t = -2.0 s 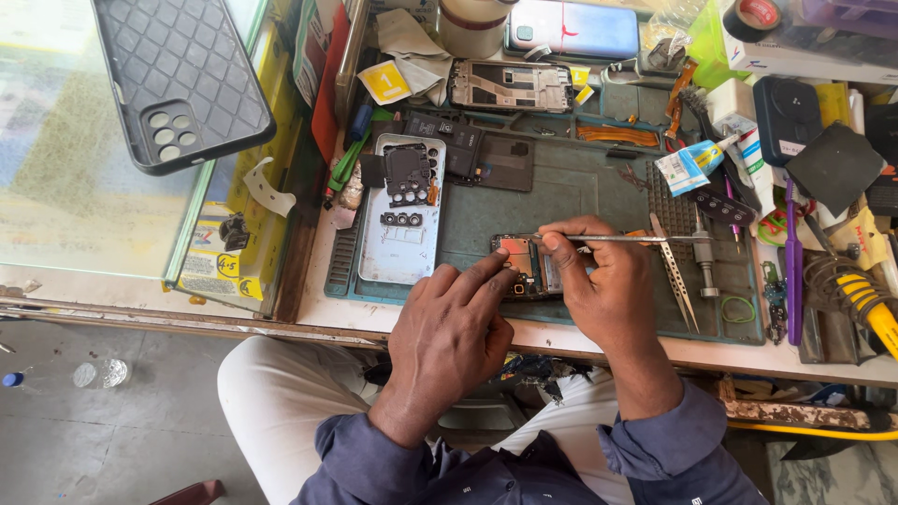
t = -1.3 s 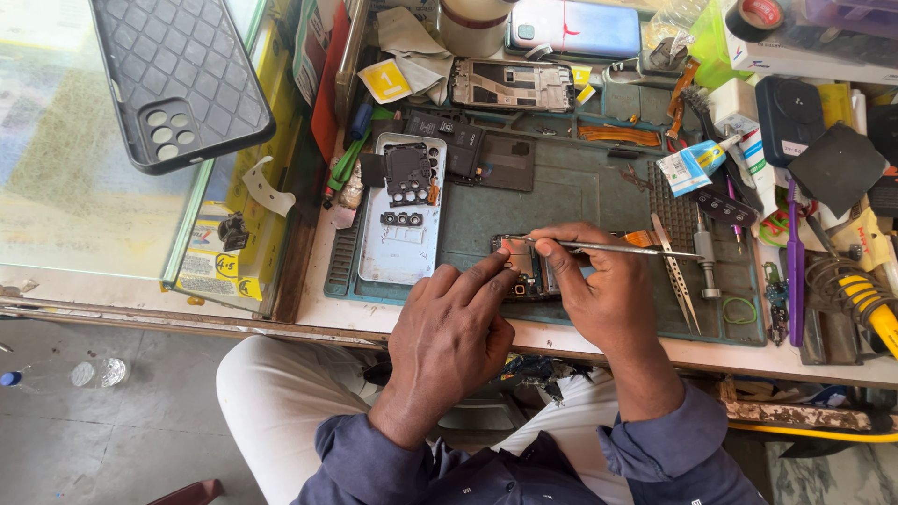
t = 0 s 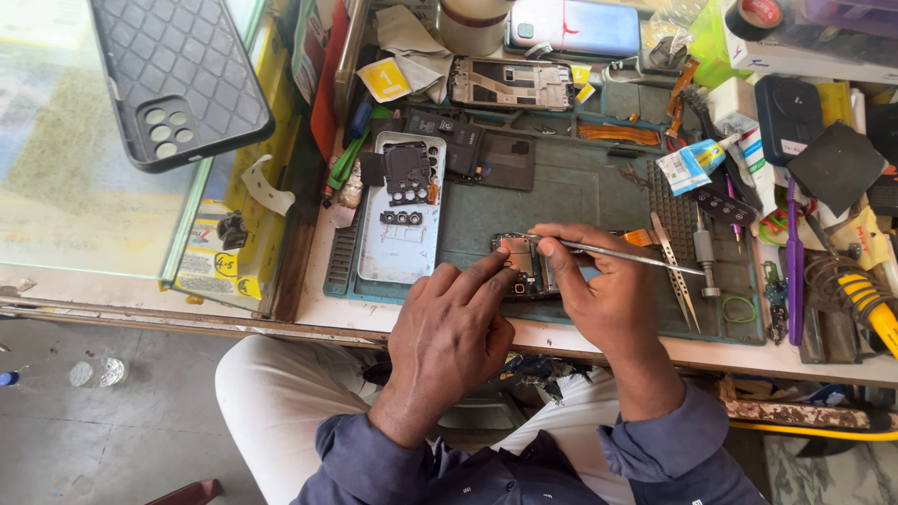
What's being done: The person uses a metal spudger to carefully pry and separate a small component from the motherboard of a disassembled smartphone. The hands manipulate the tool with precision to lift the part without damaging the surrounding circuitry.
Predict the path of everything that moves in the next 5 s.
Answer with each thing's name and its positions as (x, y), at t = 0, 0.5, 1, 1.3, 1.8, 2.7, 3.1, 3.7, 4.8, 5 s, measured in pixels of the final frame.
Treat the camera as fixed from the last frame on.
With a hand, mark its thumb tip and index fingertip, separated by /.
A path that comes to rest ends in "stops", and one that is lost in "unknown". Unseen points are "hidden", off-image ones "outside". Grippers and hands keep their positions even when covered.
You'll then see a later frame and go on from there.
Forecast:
metal spudger: (609, 252) (605, 259) (605, 262) (605, 266) (597, 265) (664, 236) (648, 233) (626, 221) (595, 199) (600, 203)
left hand: (495, 320)/(509, 268) (494, 322)/(510, 268) (495, 323)/(509, 269) (493, 321)/(510, 268) (494, 320)/(510, 268) (493, 309)/(505, 272) (499, 307)/(508, 271) (513, 306)/(510, 270) (530, 304)/(515, 281) (529, 304)/(516, 283)
right hand: (542, 241)/(538, 228) (540, 247)/(534, 235) (539, 249)/(534, 235) (539, 248)/(533, 233) (539, 250)/(533, 235) (585, 245)/(581, 240) (583, 241)/(572, 249) (565, 240)/(559, 251) (545, 226)/(566, 222) (549, 230)/(570, 224)

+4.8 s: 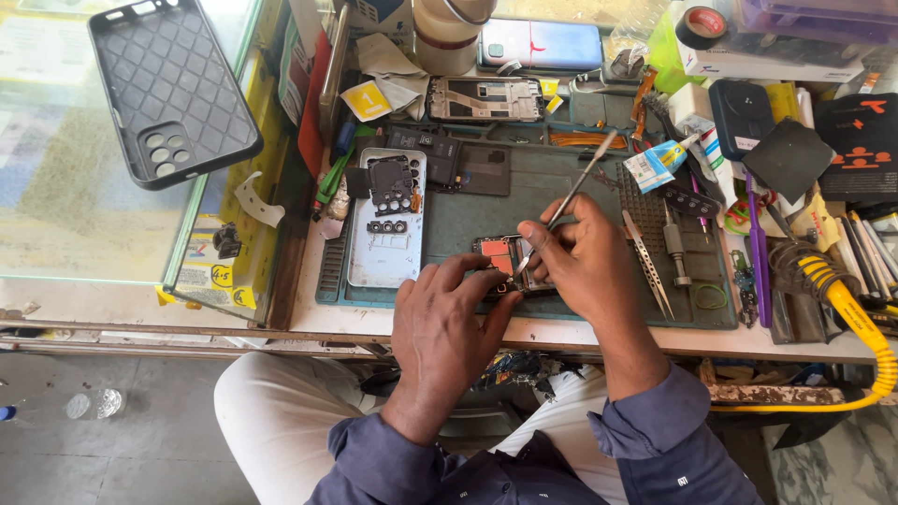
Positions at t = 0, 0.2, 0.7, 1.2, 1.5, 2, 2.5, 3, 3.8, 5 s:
metal spudger: (567, 201) (572, 204) (583, 213) (590, 214) (591, 217) (622, 224) (631, 224) (605, 215) (613, 229) (602, 303)
tiny dark phone component: (514, 285) (514, 285) (511, 279) (516, 279) (514, 283) (491, 294) (505, 303) (513, 318) (480, 325) (472, 323)
left hand: (513, 299)/(498, 279) (512, 299)/(499, 280) (509, 289)/(498, 279) (511, 292)/(505, 280) (509, 294)/(501, 283) (484, 301)/(474, 298) (503, 313)/(490, 299) (502, 324)/(503, 314) (459, 345)/(476, 327) (467, 336)/(459, 324)
right hand: (524, 228)/(543, 223) (527, 231)/(547, 225) (540, 231)/(557, 220) (543, 233)/(559, 216) (545, 233)/(559, 214) (580, 240)/(577, 234) (596, 246)/(582, 256) (578, 237)/(570, 247) (584, 252)/(570, 261) (556, 302)/(540, 291)

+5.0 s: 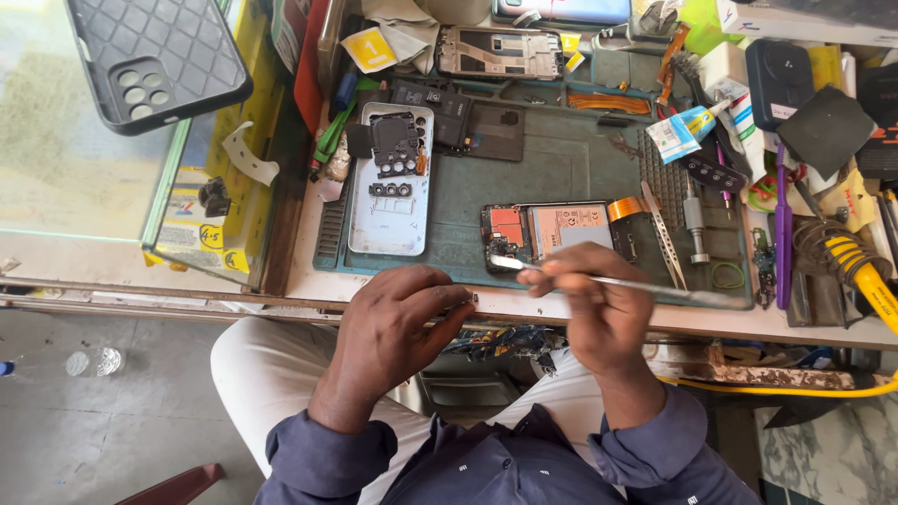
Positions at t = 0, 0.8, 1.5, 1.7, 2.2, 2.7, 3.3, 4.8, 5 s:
metal spudger: (620, 282) (584, 292) (574, 298) (573, 299) (572, 302) (569, 300) (687, 254) (611, 264) (584, 269)
right hand: (569, 280)/(551, 266) (523, 300)/(519, 295) (515, 307)/(513, 299) (514, 307)/(512, 298) (514, 307)/(510, 297) (513, 307)/(509, 298) (640, 221)/(656, 164) (572, 268)/(538, 270) (523, 282)/(518, 282)

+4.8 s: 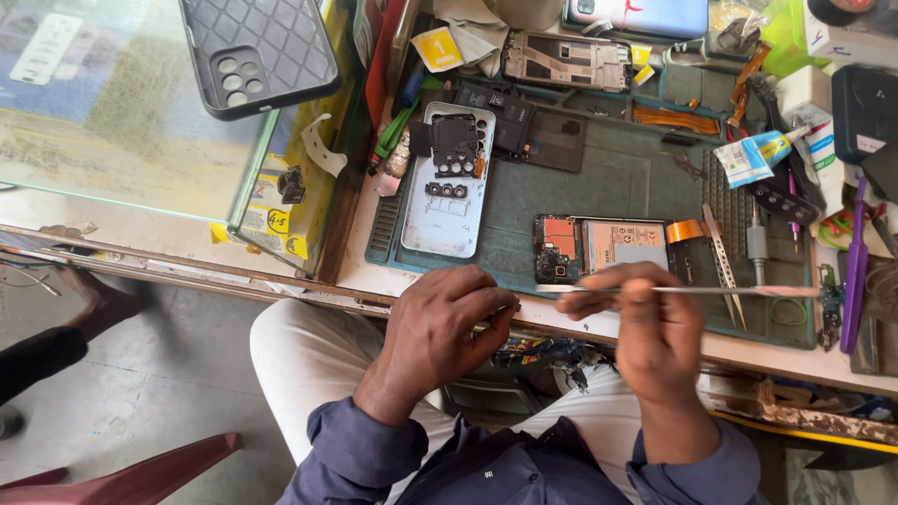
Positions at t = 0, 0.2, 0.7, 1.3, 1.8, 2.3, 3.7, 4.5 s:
metal spudger: (676, 290) (644, 292) (633, 313) (631, 318) (629, 322) (628, 322) (700, 299) (636, 338)
right hand: (634, 289)/(593, 288) (577, 298)/(569, 297) (559, 305)/(558, 312) (554, 315)/(556, 316) (551, 314)/(555, 315) (552, 316)/(555, 317) (637, 291)/(606, 286) (562, 324)/(556, 326)

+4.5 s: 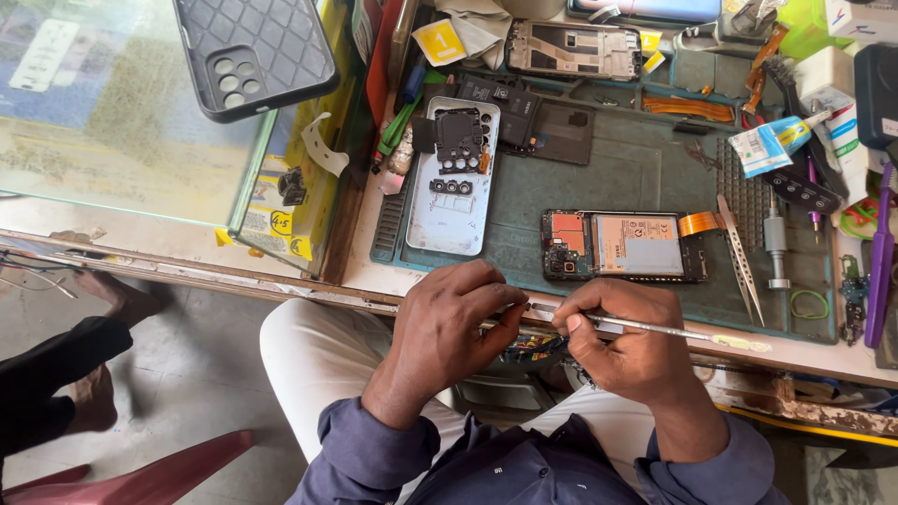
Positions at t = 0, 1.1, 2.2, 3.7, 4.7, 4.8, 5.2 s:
tiny dark phone component: (526, 304) (527, 305) (522, 302) (524, 302) (514, 303) stops
left hand: (517, 314)/(517, 299) (516, 315)/(515, 300) (518, 311)/(513, 298) (515, 314)/(512, 299) (506, 311)/(506, 300) (505, 311)/(505, 300) (503, 312)/(496, 304)

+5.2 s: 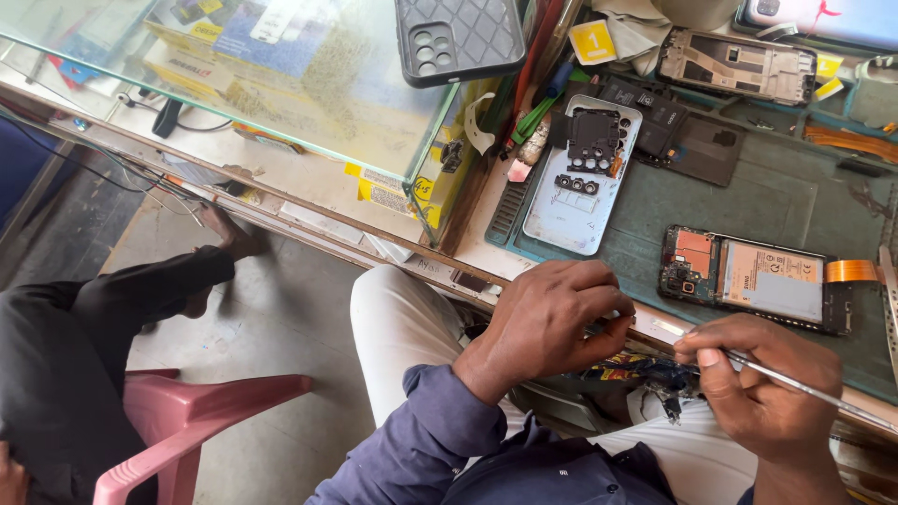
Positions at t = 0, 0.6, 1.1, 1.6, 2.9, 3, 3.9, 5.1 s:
metal spudger: (775, 375) (780, 374) (787, 385) (776, 389) (819, 384) (812, 407) (786, 346) (796, 376)
tiny dark phone component: (633, 318) (637, 318) (646, 321) (655, 323) hidden hidden hidden (657, 321)
left hand: (626, 325)/(620, 315) (629, 324)/(624, 316) (633, 332)/(633, 316) (641, 330)/(645, 316) (637, 325)/(631, 315) (629, 327)/(631, 316) (630, 328)/(629, 316) (647, 325)/(647, 315)
right hand: (707, 344)/(698, 342) (716, 344)/(705, 340) (710, 333)/(698, 325) (703, 336)/(691, 317) (746, 355)/(712, 332) (743, 382)/(696, 353) (717, 327)/(702, 308) (694, 340)/(683, 340)

